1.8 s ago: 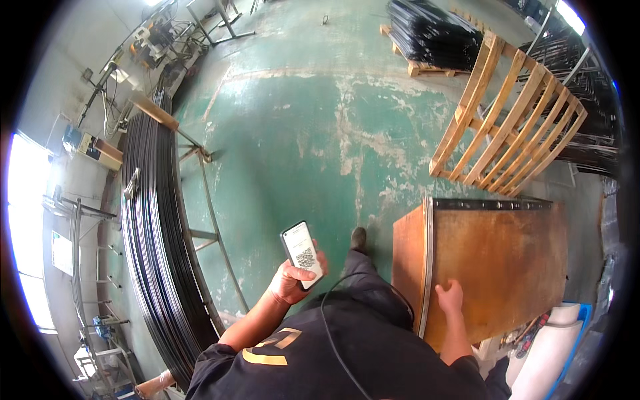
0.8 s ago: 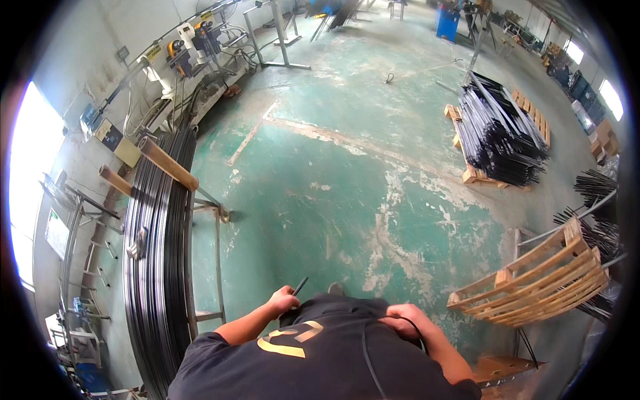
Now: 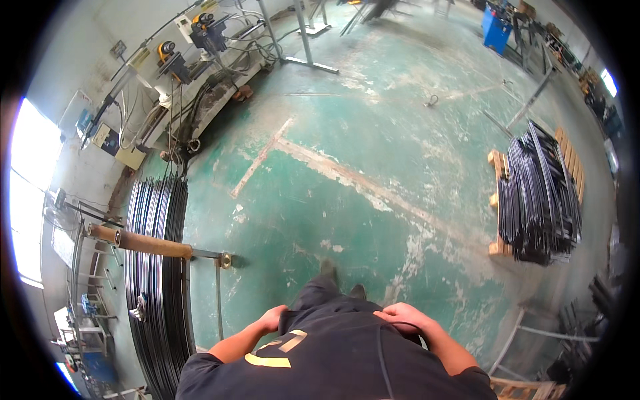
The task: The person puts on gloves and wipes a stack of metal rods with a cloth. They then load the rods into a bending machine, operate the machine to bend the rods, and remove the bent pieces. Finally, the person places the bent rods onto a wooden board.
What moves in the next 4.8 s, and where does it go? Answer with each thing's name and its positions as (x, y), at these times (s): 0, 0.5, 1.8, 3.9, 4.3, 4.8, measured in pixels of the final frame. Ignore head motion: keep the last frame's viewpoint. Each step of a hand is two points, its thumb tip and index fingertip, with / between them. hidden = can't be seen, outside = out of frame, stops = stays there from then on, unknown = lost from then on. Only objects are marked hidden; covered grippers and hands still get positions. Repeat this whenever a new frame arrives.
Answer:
left hand: (293, 318)/(289, 313) (300, 202)/(295, 205) (338, 17)/(337, 18) outside outside outside/(348, 2)
right hand: (375, 315)/(384, 325) (365, 166)/(373, 173) (365, 30)/(367, 30) outside outside outside

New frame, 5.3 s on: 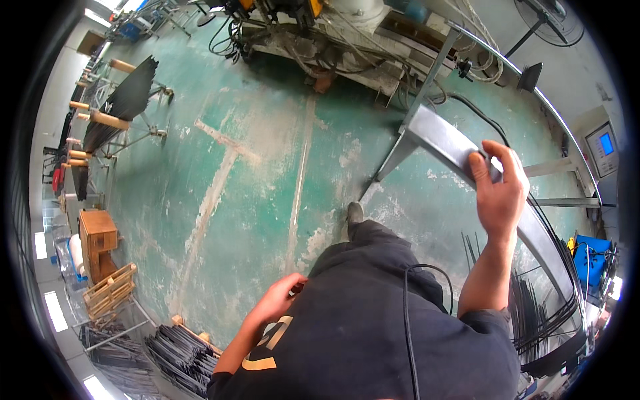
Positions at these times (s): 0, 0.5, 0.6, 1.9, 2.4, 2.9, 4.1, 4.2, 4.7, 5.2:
control console with blue screen on a stand: (597, 150) (597, 150) (597, 150) (597, 150) (597, 150) (597, 150) (588, 161) (587, 158) stops
left hand: (306, 293)/(309, 283) (267, 204)/(276, 198) (260, 183)/(268, 178) (463, 50)/(469, 46) (481, 65)/(489, 61) (477, 63)/(481, 61) (465, 52)/(469, 53) stops
right hand: (477, 154)/(488, 143) (465, 135)/(477, 136) (469, 131)/(479, 136) (480, 132)/(486, 142) (507, 125)/(516, 141) (579, 132)/(584, 144) (570, 175)/(568, 171) (572, 174)/(569, 169) (574, 166)/(570, 164) (570, 151)/(568, 149)

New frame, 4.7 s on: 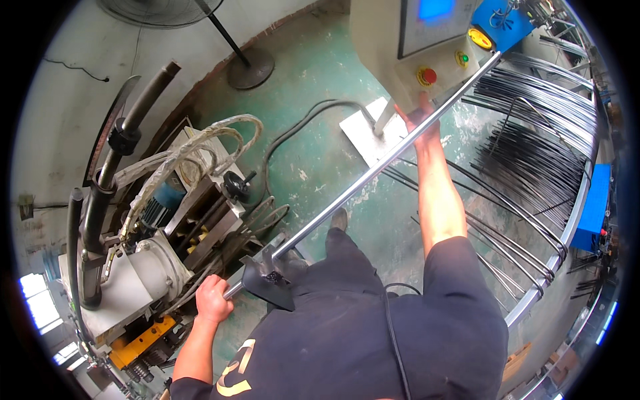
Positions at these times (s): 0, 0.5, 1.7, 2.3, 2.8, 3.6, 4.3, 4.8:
control console with blue screen on a stand: (418, 38) (416, 38) (430, 49) (421, 32) (399, 8) (406, 2) stops
left hand: (226, 295)/(226, 291) (226, 295)/(224, 291) (228, 288)/(228, 287) (246, 269)/(241, 278) (242, 278)/(238, 286) (242, 272)/(238, 280) stops
right hand: (423, 94)/(413, 88) (397, 88)/(392, 89) (411, 110)/(404, 107) (410, 89)/(404, 86) (387, 74)/(383, 73) (435, 72)/(438, 49) outside outside

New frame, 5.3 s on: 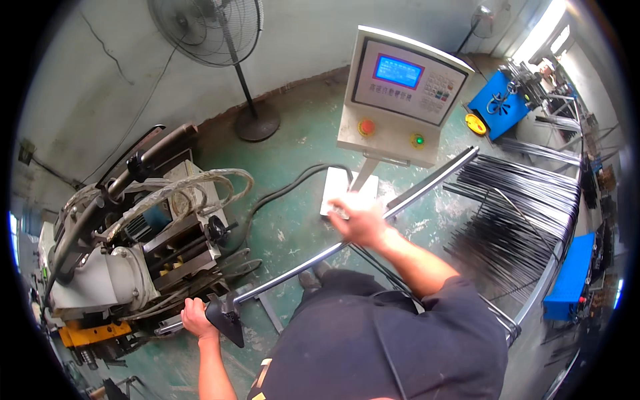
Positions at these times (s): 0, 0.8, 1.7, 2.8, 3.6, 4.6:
left hand: (207, 304)/(203, 310) (209, 307)/(207, 302) (231, 353)/(231, 346) (214, 383)/(214, 380) outside outside
right hand: (332, 213)/(334, 204) (314, 227)/(324, 222) (326, 212)/(342, 211) (230, 307)/(234, 298) (191, 348)/(194, 343) (130, 392)/(130, 389)

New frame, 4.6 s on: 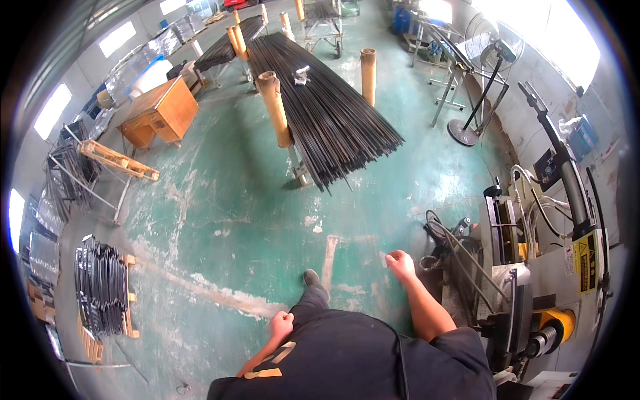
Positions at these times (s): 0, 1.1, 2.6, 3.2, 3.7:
grey work glove: (302, 73) (302, 73) (306, 78) (276, 70) (275, 65)
left hand: (292, 313)/(289, 317) (192, 203)/(193, 203) (240, 79)/(240, 80) (277, 71)/(277, 73) (273, 64)/(275, 62)
right hand: (387, 258)/(388, 258) (247, 156)/(252, 156) (310, 74)/(317, 74) (274, 72)/(279, 76) (277, 73)/(276, 75)

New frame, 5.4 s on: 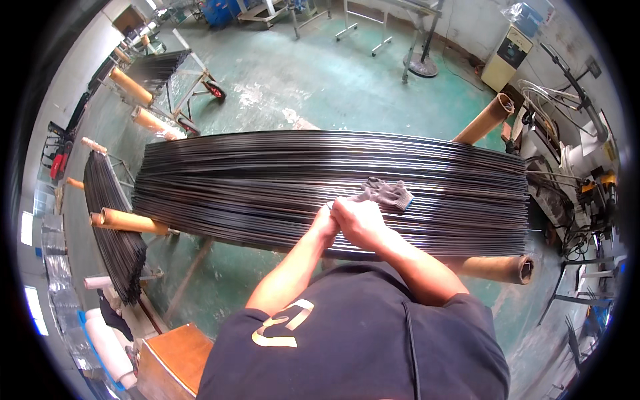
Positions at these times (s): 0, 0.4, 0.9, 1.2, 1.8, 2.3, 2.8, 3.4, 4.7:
grey work glove: (338, 204) (339, 207) hidden hidden hidden (356, 178) (352, 164) (343, 183) (338, 213)
left hand: (342, 205)/(351, 201) (339, 207)/(350, 204) (349, 231)/(350, 231) (338, 221)/(340, 219) (341, 228)/(344, 221) (363, 192)/(369, 176) (354, 154)/(367, 137) (352, 164)/(374, 178) (356, 216)/(354, 215)
right hand: (335, 217)/(340, 214) (336, 212)/(343, 211) (353, 228)/(358, 225) (347, 228)/(353, 224) (338, 229)/(343, 224) (337, 210)/(347, 204) (354, 197)/(360, 196) (350, 205)/(353, 192) (358, 225)/(360, 222)

